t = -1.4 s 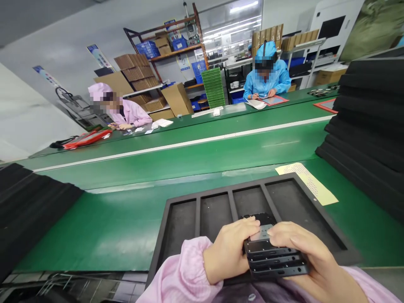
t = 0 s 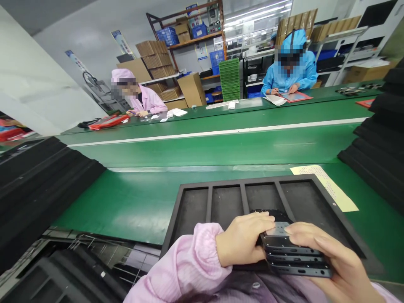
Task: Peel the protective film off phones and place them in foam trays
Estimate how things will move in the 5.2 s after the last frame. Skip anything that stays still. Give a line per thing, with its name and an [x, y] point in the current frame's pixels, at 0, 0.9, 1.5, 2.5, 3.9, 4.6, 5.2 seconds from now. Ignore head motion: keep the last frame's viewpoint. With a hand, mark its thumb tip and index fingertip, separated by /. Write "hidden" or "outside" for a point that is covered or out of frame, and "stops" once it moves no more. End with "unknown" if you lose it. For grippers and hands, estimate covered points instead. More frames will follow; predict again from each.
black smartphone: [297, 268] [267, 225] [259, 217] [258, 216] [259, 218] [270, 246] [277, 262]
black smartphone: [292, 257] [273, 230] [267, 218] [266, 216] [266, 219] hidden hidden
black smartphone: [282, 236] [278, 230] [273, 218] [273, 217] [273, 219] hidden hidden
left hand: [274, 245]/[280, 231] [278, 220]/[278, 222] [256, 192]/[258, 179] [259, 195]/[258, 179] [262, 201]/[259, 177] [261, 247]/[267, 220] outside/[275, 270]
right hand: [301, 261]/[295, 243] [266, 180]/[263, 175] [262, 186]/[256, 181] [259, 190]/[256, 182] [262, 200]/[257, 178] [274, 206]/[273, 182] [294, 267]/[284, 275]

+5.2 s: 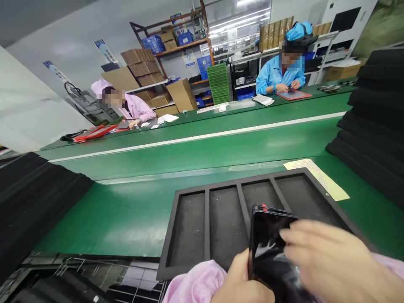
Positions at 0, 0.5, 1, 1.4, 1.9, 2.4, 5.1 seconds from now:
black smartphone: [278, 257] [268, 258] [265, 252] [263, 260] [267, 261] [270, 251] [307, 206]
black smartphone: hidden hidden hidden hidden hidden [244, 227] [259, 240]
left hand: outside/[277, 265] [258, 241]/[266, 235] [257, 234]/[263, 228] [247, 233]/[283, 245] [251, 228]/[263, 231] [266, 257]/[268, 242] [245, 234]/[253, 228]
right hand: [294, 258]/[286, 269] [291, 274]/[269, 275] [267, 214]/[277, 228] [259, 216]/[270, 232] [261, 211]/[272, 222] [280, 237]/[286, 235] outside

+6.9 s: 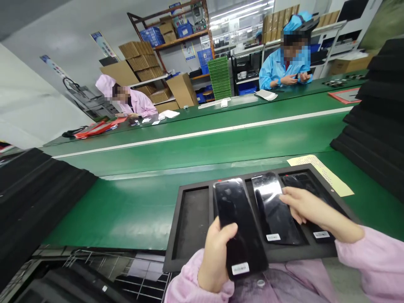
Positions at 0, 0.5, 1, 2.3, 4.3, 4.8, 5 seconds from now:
black smartphone: [311, 202] [311, 202] [311, 202] [311, 202] [254, 168] [158, 173] [160, 173]
black smartphone: [273, 209] [267, 192] [267, 192] hidden [224, 191] [149, 196] [151, 197]
black smartphone: [239, 227] [276, 254] [262, 239] [264, 249] [198, 210] [138, 226] [139, 226]
black four-slot foam tray: [249, 217] [249, 217] [249, 217] [249, 217] [211, 203] [135, 241] [133, 243]
left hand: [239, 223]/[238, 216] [278, 269]/[277, 257] [259, 235]/[263, 238] [243, 220]/[249, 217] [137, 267]/[137, 249] [124, 282]/[110, 283] [129, 258]/[89, 271]
right hand: [279, 195]/[285, 200] [278, 204]/[273, 212] outside/[272, 293] [258, 204]/[268, 215] unknown

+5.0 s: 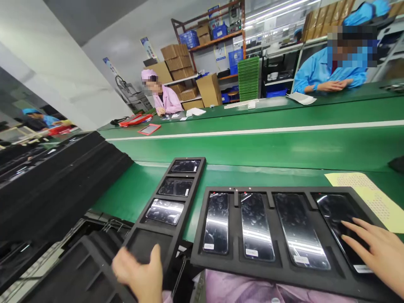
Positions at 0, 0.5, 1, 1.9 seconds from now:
black smartphone with labeled battery: [217, 223] [216, 208] [214, 212] [213, 212]
black smartphone with labeled battery: [256, 226] [256, 226] [256, 226] [238, 220]
black smartphone with labeled battery: [301, 231] [301, 231] [301, 231] [321, 231]
black smartphone with labeled battery: [346, 231] [372, 220] [346, 219] [348, 216]
left hand: [158, 239]/[126, 241] [218, 213]/[218, 193] [235, 216]/[227, 200] [235, 209]/[228, 190]
right hand: [342, 233]/[339, 226] [382, 230]/[379, 213] [320, 222]/[315, 212] [332, 218]/[321, 204]

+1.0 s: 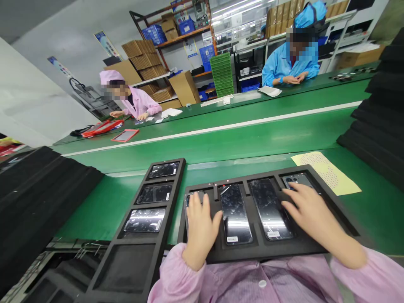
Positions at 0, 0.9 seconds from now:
black smartphone with labeled battery: [235, 213] [217, 213]
black smartphone with labeled battery: [270, 209] [288, 207]
left hand: [214, 210]/[206, 196] [213, 204]/[205, 186]
right hand: [284, 199]/[281, 191] [293, 193]/[286, 183]

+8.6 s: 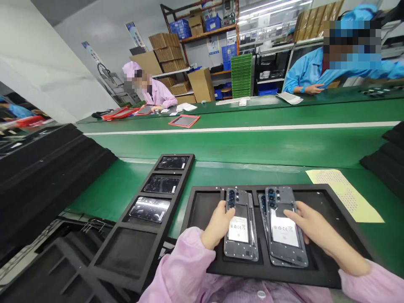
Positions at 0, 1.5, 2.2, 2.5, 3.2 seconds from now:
black smartphone with labeled battery: [237, 223] [330, 263] [341, 281] [342, 286] [328, 282]
black smartphone with labeled battery: [251, 231] [298, 247] [299, 272] [294, 275] [302, 273]
black smartphone with labeled battery: [266, 231] [309, 238] [316, 257] [314, 260] [311, 256]
black smartphone with labeled battery: [285, 226] [296, 227] [296, 247] [293, 250] [298, 246]
left hand: [229, 208]/[229, 209] [312, 292]/[281, 209] outside/[287, 228] outside/[285, 229] outside/[288, 227]
right hand: [290, 208]/[294, 216] [293, 251]/[302, 221] [297, 261]/[305, 237] [296, 260]/[300, 238] [293, 251]/[293, 229]

